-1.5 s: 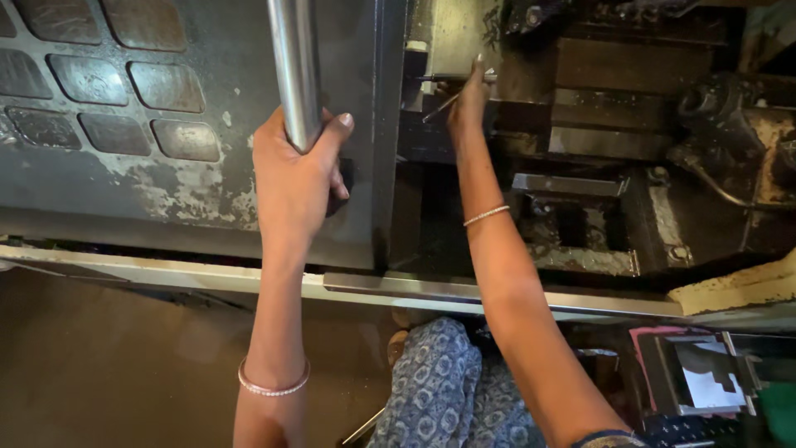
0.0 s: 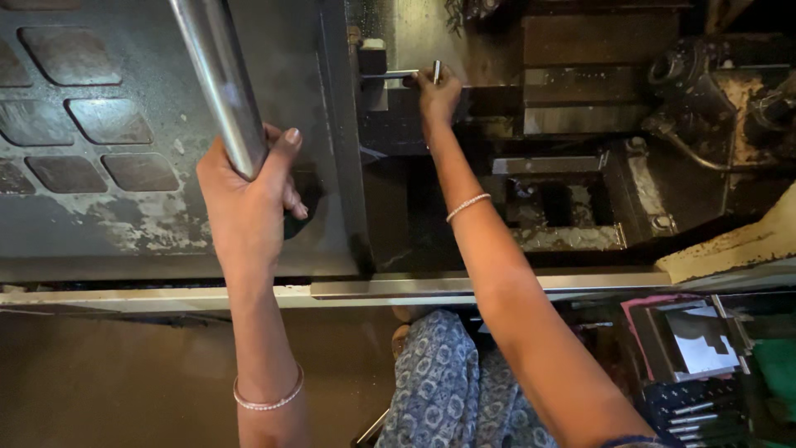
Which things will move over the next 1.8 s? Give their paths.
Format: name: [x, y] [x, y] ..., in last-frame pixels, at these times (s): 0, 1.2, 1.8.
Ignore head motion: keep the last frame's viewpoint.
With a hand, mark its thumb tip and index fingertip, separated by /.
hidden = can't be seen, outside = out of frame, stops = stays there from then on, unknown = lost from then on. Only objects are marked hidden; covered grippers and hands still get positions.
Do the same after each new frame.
gray sliding machine door with steel handle: [112, 187] [108, 186] [270, 175]
steel rod: [437, 72] [585, 166] outside
left hand: [295, 131]/[282, 145] [261, 94]/[236, 91] [385, 81]/[351, 54]
right hand: [411, 60]/[417, 59] [558, 148]/[572, 172] outside

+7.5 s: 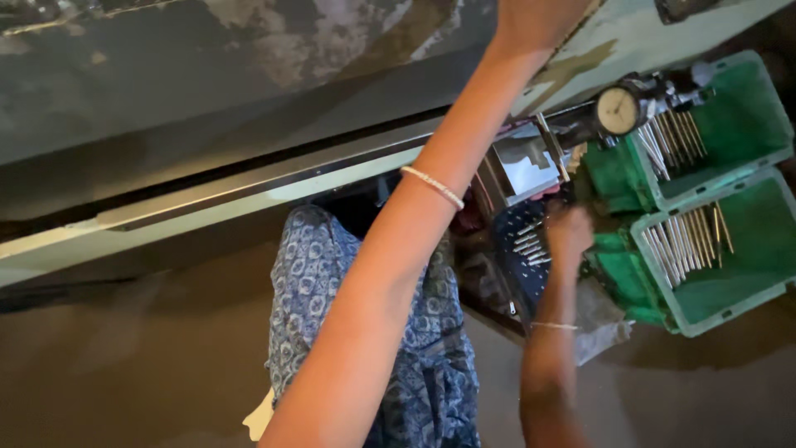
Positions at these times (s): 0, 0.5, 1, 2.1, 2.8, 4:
steel rod: hidden hidden [503, 199] outside outside outside
right hand: [563, 190]/[576, 205] [544, 196]/[536, 207] [515, 191]/[505, 193] outside outside outside

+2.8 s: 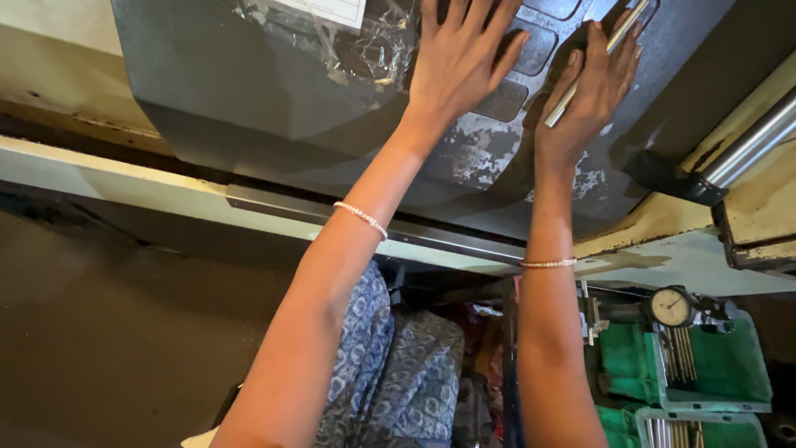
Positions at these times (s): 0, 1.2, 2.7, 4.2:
steel rod: [596, 63] [592, 69] [586, 71] [579, 81]

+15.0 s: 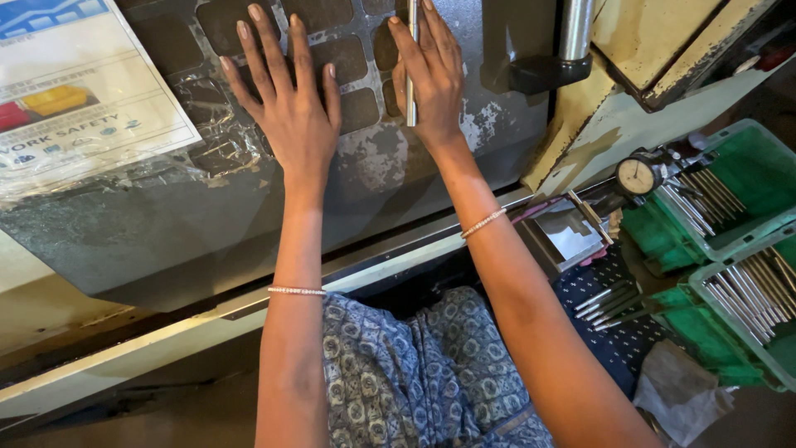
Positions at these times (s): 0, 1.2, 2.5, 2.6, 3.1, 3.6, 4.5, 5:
gray sliding machine door with steel handle: [298, 149] [298, 149] [350, 139] [348, 140] [334, 145] [338, 142] [341, 144] [329, 147]
steel rod: [412, 60] [460, 133] [607, 240] [604, 242] [578, 244] [599, 237] [601, 236] [600, 221]
left hand: [328, 63]/[294, 20] [330, 69]/[305, 23] outside outside outside/[544, 14] outside/[556, 17] outside [531, 3]/[509, 3]
right hand: [404, 53]/[396, 20] [450, 123]/[465, 89] [609, 223]/[591, 217] [607, 227]/[589, 221] [579, 229]/[562, 225] [607, 224]/[594, 216] [625, 219]/[591, 221] [622, 206]/[590, 210]

